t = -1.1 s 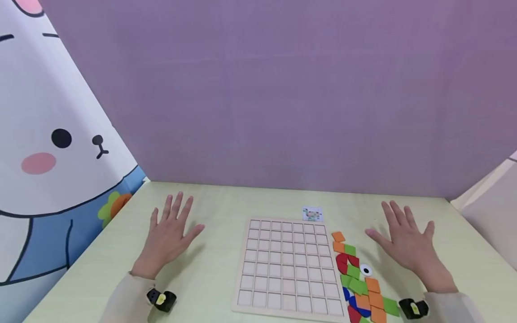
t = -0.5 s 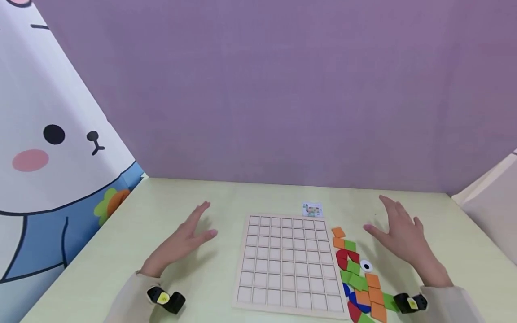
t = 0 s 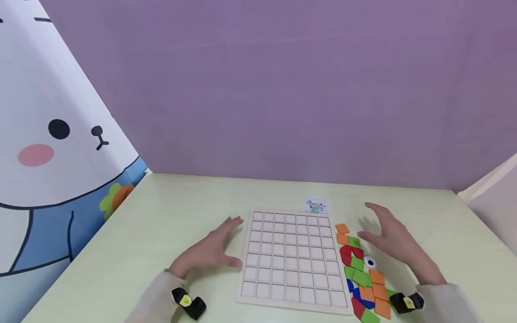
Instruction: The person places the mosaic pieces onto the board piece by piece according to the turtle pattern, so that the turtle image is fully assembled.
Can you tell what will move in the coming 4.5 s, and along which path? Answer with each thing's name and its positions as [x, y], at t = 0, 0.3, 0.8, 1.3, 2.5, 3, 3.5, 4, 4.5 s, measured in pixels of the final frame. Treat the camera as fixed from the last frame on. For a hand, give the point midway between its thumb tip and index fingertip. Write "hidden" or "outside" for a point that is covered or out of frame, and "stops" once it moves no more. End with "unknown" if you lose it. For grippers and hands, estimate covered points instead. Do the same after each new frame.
green square tile: [357, 263] [357, 263] [357, 263] [357, 263] [357, 263] [357, 263] [360, 259] [357, 259] [345, 248]
left hand: [240, 241] [246, 251] stops
right hand: [361, 219] [353, 222] [345, 221] [340, 231] [359, 259] [354, 260] [357, 262] [355, 260] [343, 247]

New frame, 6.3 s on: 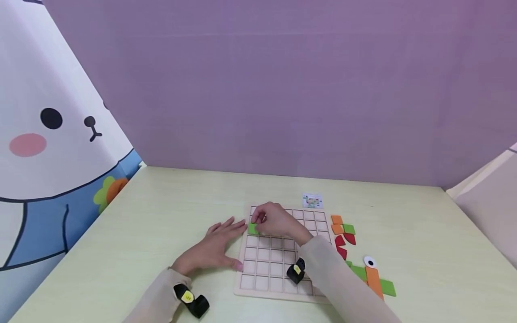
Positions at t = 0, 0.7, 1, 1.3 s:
right hand: [252, 228] [251, 229] [254, 228] [265, 224]

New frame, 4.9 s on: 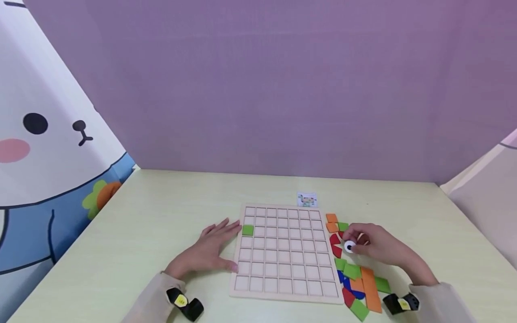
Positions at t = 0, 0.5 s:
round white eye piece: [350, 247] [333, 235]
right hand: [345, 246] [328, 237]

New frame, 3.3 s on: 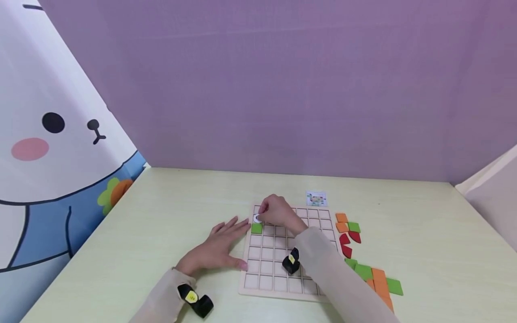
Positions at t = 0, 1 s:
right hand: [256, 218] [275, 218]

